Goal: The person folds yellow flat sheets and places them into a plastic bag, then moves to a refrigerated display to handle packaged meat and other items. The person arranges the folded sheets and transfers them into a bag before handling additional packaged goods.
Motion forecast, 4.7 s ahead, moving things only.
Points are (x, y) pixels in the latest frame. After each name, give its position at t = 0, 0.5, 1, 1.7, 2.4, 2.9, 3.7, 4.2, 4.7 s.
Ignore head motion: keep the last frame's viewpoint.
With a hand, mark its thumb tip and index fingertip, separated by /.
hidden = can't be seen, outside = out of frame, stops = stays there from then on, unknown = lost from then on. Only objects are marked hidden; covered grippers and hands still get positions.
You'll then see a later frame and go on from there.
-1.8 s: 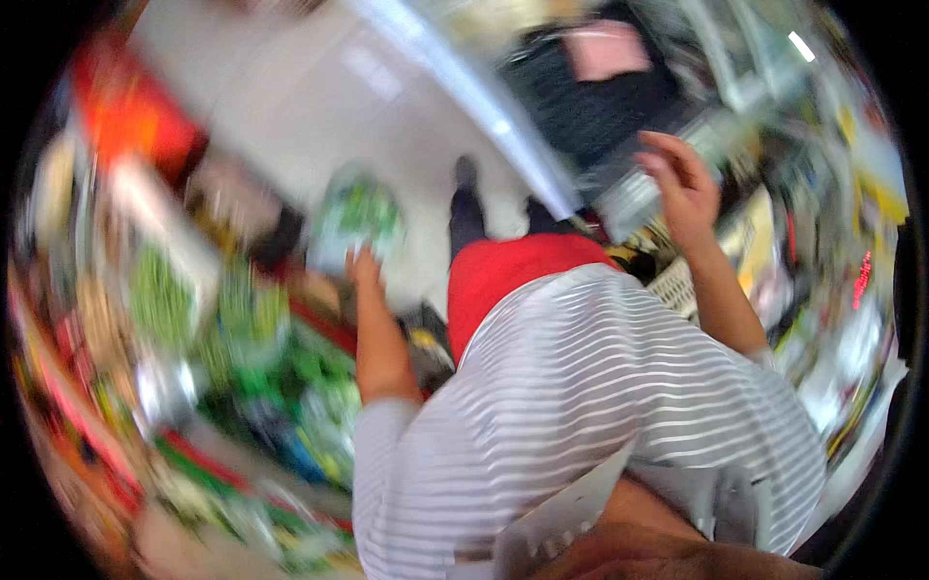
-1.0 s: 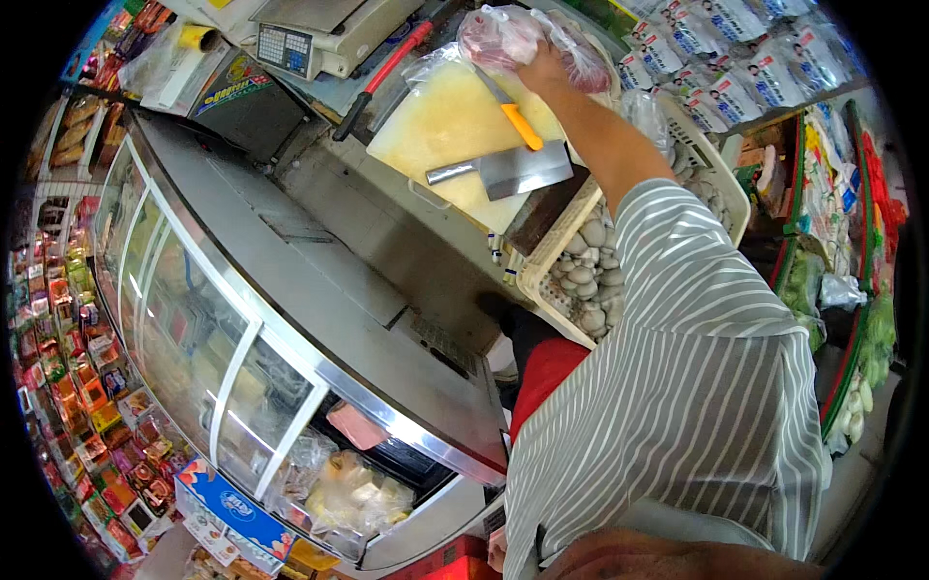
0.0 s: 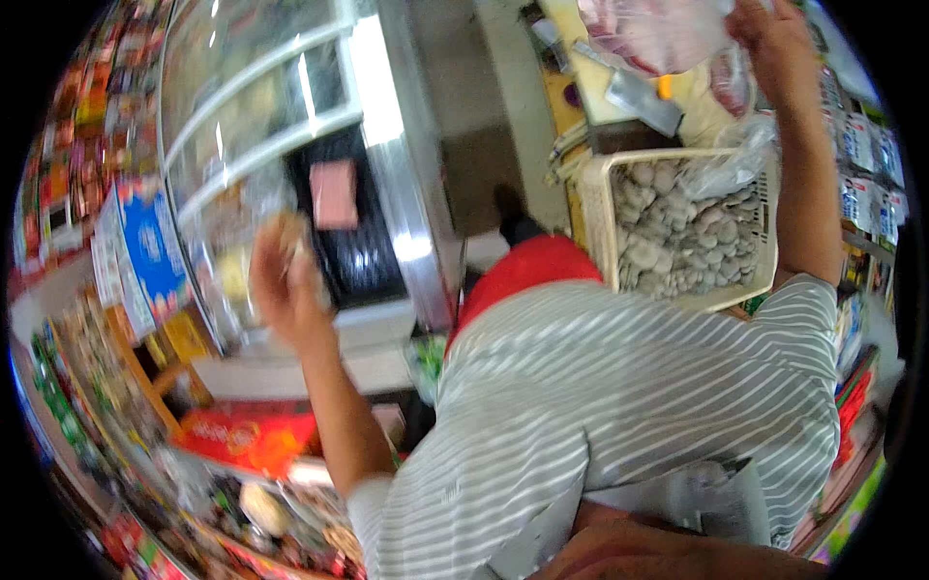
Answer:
translucent white plastic bag: (656, 29) (304, 361) (298, 301) (291, 282) (299, 296) (294, 317) (310, 316) (300, 343) (273, 347)
large marbled pork slab: (653, 32) (310, 388) (307, 322) (305, 297) (306, 302) (302, 327) (302, 311) (284, 332) (296, 344)
left hand: (293, 270)/(262, 249) (251, 319)/(252, 306) (266, 324)/(263, 309) (291, 306)/(272, 293) (263, 332)/(271, 322) (245, 311)/(264, 300) (275, 329)/(286, 319) (258, 335)/(259, 297) (254, 337)/(253, 309)
right hand: outside (258, 368)/(238, 323) (289, 224)/(278, 213) (270, 237)/(265, 252) (254, 218)/(282, 208) (292, 236)/(290, 217) (309, 299)/(298, 296) (256, 332)/(223, 319) (331, 341)/(303, 344)

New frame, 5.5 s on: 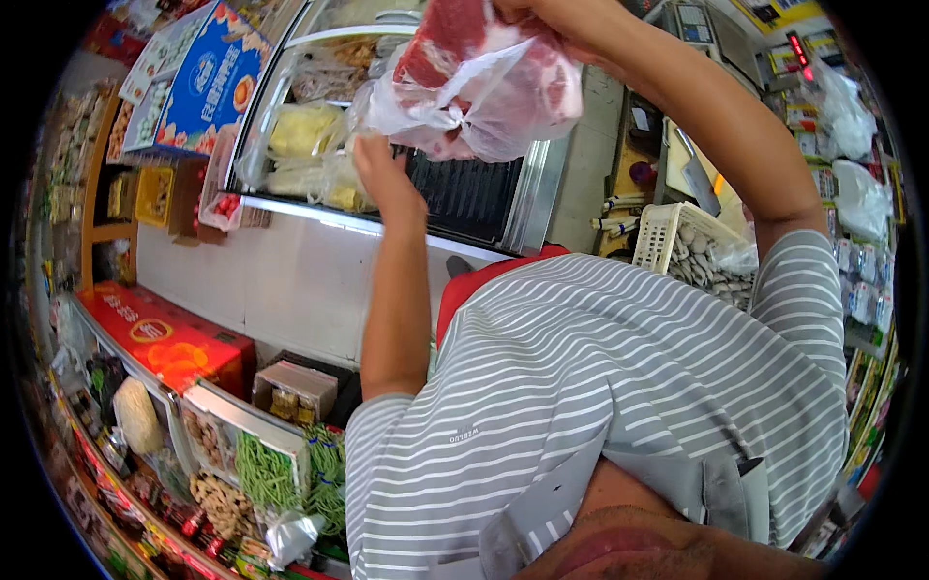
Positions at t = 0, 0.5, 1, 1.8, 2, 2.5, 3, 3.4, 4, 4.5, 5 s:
translucent white plastic bag: (457, 113) (445, 126) (336, 100) (366, 188) (356, 201) (354, 218) (352, 224) (353, 224) (360, 187) (569, 90) (595, 89)
large marbled pork slab: (486, 72) (492, 79) (485, 72) (491, 103) (477, 122) (484, 143) (487, 153) stops
small pink rectangular pork piece: (451, 109) (451, 109) (451, 109) (451, 109) (451, 109) (451, 109) (439, 128) (435, 131) (452, 94) stops
left hand: (372, 135)/(371, 131) (443, 194)/(442, 190) (329, 137)/(338, 155) (317, 184)/(314, 177) (317, 194)/(309, 191) (298, 217)/(302, 206) (312, 217)/(303, 212) (312, 216)/(305, 210) (366, 162)/(342, 155) (576, 66)/(538, 51) (598, 98)/(576, 76)
right hand: (501, 11)/(490, 3) outside outside (530, 87)/(512, 82) (496, 115)/(478, 114) (464, 109)/(463, 93) (446, 140)/(442, 136) (430, 131)/(428, 120) (434, 199)/(434, 134) (594, 116)/(597, 97) (738, 152)/(748, 156)

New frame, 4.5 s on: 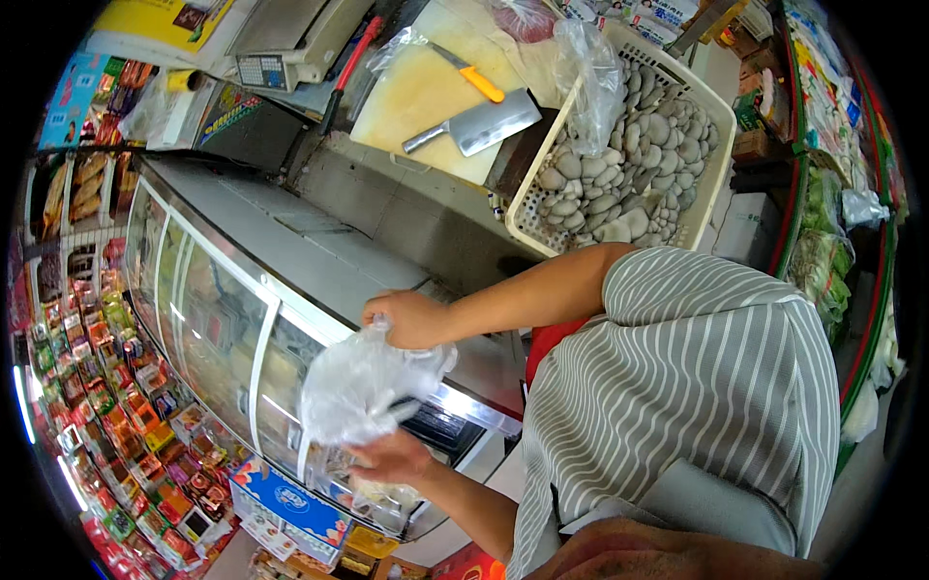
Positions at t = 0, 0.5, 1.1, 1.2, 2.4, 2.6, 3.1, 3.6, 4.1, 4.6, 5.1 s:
translucent white plastic bag: (366, 386) (359, 331) (405, 434) (428, 446) (469, 506) (464, 497) (466, 471) (452, 483) (463, 474) (477, 442) (492, 450)
thin clear plastic bag: (523, 17) (523, 17) (492, 55) (480, 72) (404, 487) (396, 489) (393, 473) (404, 464) (412, 454) (437, 443) (424, 444)
dark red pork tenderloin strip: (523, 19) (523, 19) (497, 58) (487, 76) (413, 483) (402, 485) (409, 460) (431, 447) (435, 431) (459, 424) (420, 450)
left hand: (351, 449)/(331, 419) (372, 359)/(348, 354) (378, 454)/(372, 441) (395, 464)/(363, 453) (423, 529)/(425, 525) (412, 520)/(418, 514) (411, 487)/(405, 478) (406, 485)/(414, 481) (425, 474)/(429, 475) (443, 447)/(437, 445) (453, 443)/(438, 434)
right hand: (392, 348)/(369, 329) (449, 25)/(456, 7) outside (446, 60)/(436, 53) (364, 453)/(365, 451) (371, 476)/(371, 477) (372, 486)/(379, 471) (407, 465)/(408, 445) (403, 451)/(404, 437) (427, 463)/(424, 449) (396, 425)/(402, 407)

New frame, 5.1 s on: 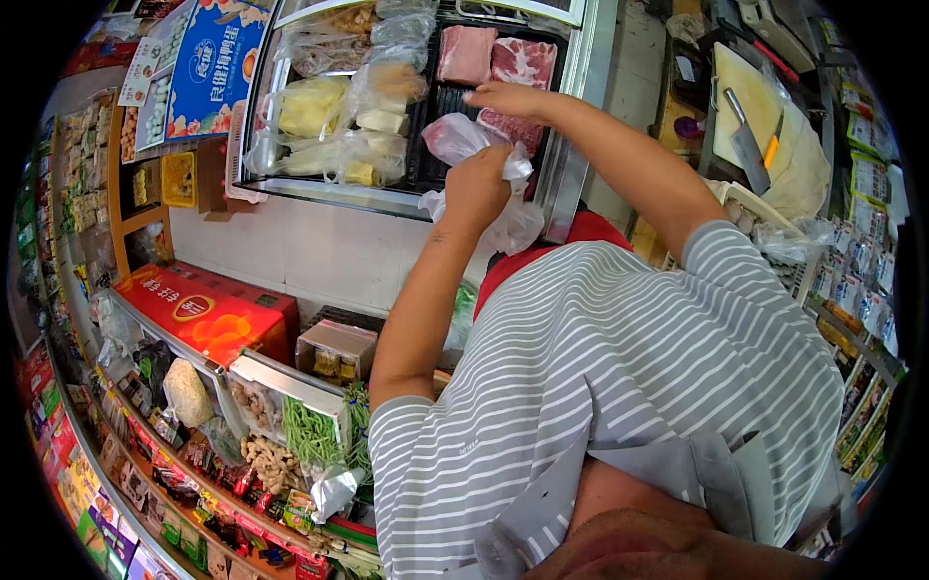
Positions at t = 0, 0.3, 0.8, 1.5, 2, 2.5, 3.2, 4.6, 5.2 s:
translucent white plastic bag: (511, 225) (513, 229) (510, 226) (497, 211) (372, 358) (459, 391) (463, 378) (467, 372) (486, 397)
thin clear plastic bag: (464, 141) (480, 158) (476, 144) (472, 141) (331, 355) (428, 387) (431, 372) (439, 368) (453, 401)
dark red pork tenderloin strip: (447, 139) (458, 157) (468, 144) (461, 163) (457, 174) (444, 172) (469, 137) stops
dark red pork tenderloin strip: hidden hidden hidden hidden (499, 191) (499, 191) (474, 179) (479, 179) (493, 168)
left hand: (498, 174)/(507, 151) (496, 179)/(505, 157) (493, 182)/(493, 176) (469, 164)/(442, 147) (331, 378)/(336, 384) (423, 406)/(430, 410) (431, 392)/(433, 394) (439, 383)/(440, 385) (458, 419)/(461, 418)
right hand: (464, 101)/(471, 105) (450, 147)/(462, 148) (440, 113)/(453, 118) (435, 115)/(450, 120) (492, 163)/(483, 149) (479, 170)/(460, 165) (479, 198)/(484, 185) (498, 158)/(488, 148) (497, 152)/(504, 137)

